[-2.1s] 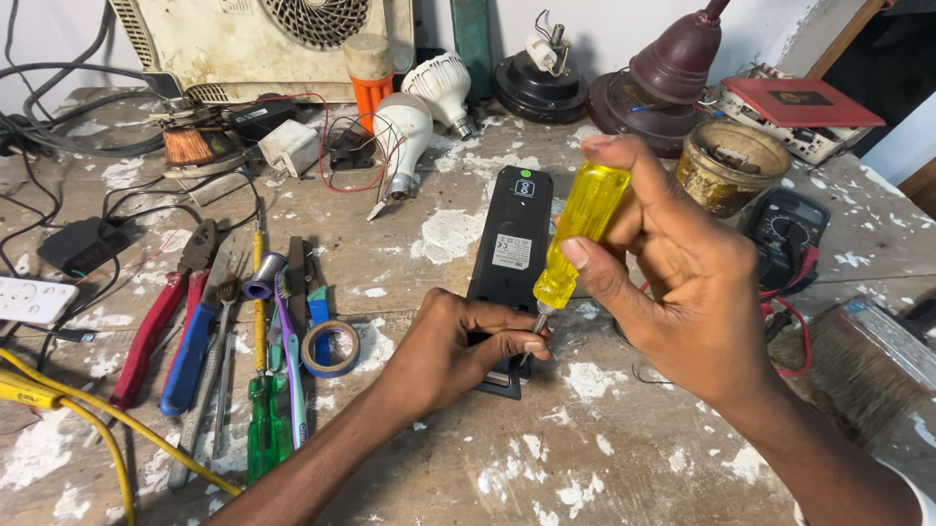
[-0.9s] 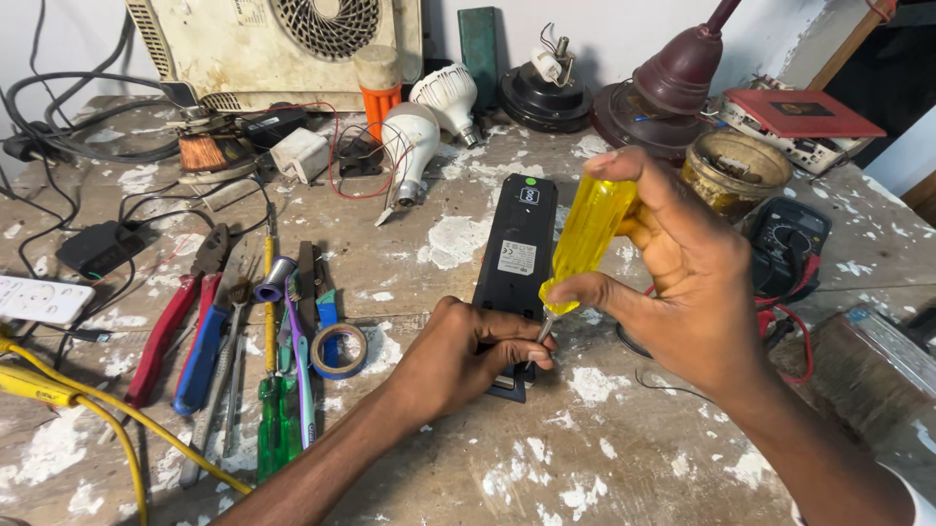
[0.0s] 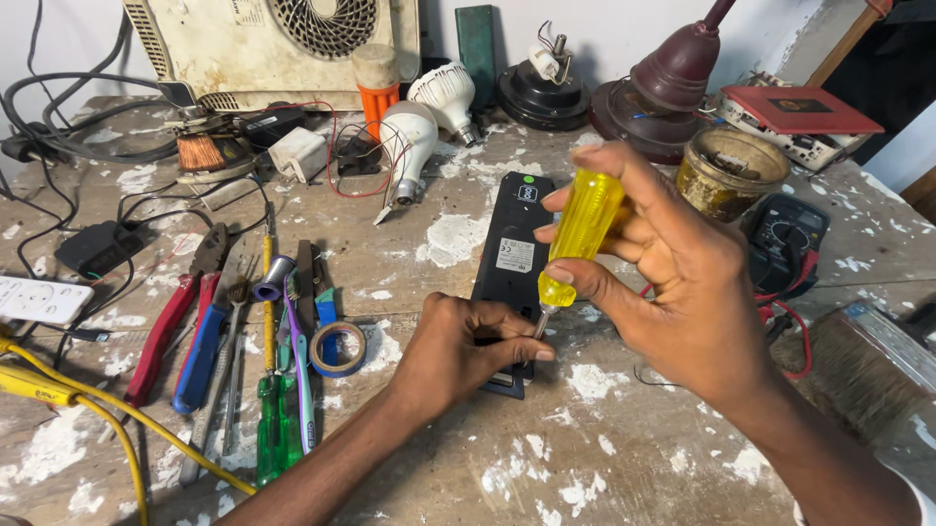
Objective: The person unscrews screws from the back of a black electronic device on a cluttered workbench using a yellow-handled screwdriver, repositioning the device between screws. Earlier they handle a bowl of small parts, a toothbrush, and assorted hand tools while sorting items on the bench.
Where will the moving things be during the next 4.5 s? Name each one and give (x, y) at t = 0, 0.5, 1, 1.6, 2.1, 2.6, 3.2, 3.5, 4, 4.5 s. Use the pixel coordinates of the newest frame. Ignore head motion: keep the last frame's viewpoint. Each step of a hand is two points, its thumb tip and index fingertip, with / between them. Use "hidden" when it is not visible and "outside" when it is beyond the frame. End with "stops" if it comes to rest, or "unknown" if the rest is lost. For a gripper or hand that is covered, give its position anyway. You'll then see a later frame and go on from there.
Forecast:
left hand: (540, 355)/(532, 339) (541, 350)/(546, 344) (548, 358)/(537, 341) (533, 354)/(549, 345) (542, 360)/(530, 347) (539, 346)/(551, 338) (544, 354)/(538, 339) (543, 344)/(560, 324) (546, 352)/(537, 339) (537, 344)/(538, 333)
right hand: (557, 270)/(583, 155) (534, 302)/(583, 155) (536, 263)/(606, 144) (549, 279)/(610, 151) (534, 275)/(608, 161) (551, 275)/(610, 164) (558, 268)/(615, 158) (566, 252)/(618, 145) (549, 267)/(597, 167) (545, 277)/(611, 162)

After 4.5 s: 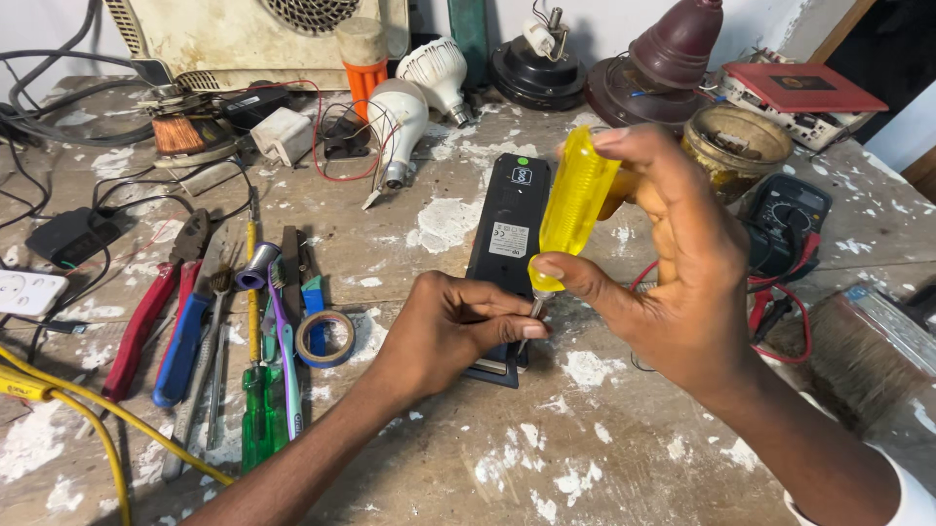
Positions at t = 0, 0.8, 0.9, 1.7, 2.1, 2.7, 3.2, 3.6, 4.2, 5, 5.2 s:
yellow-handled screwdriver: (565, 229) (586, 240) (581, 235) (568, 228) (558, 233) (593, 231) (567, 234) (633, 199) (658, 203) (590, 240) (581, 269)
black rectangular electronic device: (506, 262) (507, 263) (505, 263) (507, 263) (506, 263) (506, 263) (505, 262) (507, 262) (518, 266) (532, 266) (532, 267)
left hand: (531, 331)/(533, 319) (545, 342)/(540, 333) (540, 340)/(550, 324) (543, 341)/(549, 317) (536, 345)/(518, 338) (534, 342)/(546, 324) (530, 341)/(527, 315) (494, 312)/(525, 286) (475, 344)/(515, 319) (490, 368)/(534, 324) (503, 359)/(528, 326)
right hand: (539, 262)/(609, 136) (534, 265)/(611, 117) (545, 256)/(623, 126) (536, 265)/(546, 184) (533, 273)/(572, 184) (544, 268)/(561, 165) (541, 267)/(574, 148) (609, 219)/(651, 110) (619, 236)/(713, 122) (550, 274)/(632, 169) (532, 304)/(591, 208)

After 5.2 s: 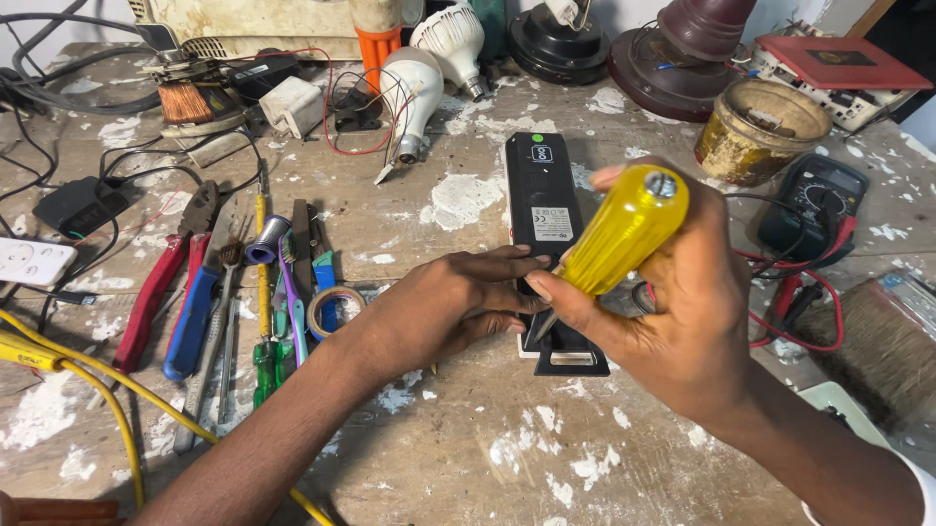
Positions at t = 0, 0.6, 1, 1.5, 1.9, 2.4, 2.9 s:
yellow-handled screwdriver: (608, 245) (601, 235) (605, 231) (603, 221) (615, 218) (608, 237) (605, 241)
left hand: (519, 340)/(545, 306) (515, 326)/(545, 303) (516, 325)/(551, 300) (544, 315)/(574, 301) (547, 316)/(563, 299) (539, 319)/(573, 293) (531, 317)/(556, 302)
right hand: (554, 282)/(623, 181) (547, 272)/(588, 218) (565, 283)/(560, 229) (577, 269)/(598, 141) (569, 282)/(641, 108) (594, 255)/(612, 139) (558, 268)/(617, 137)

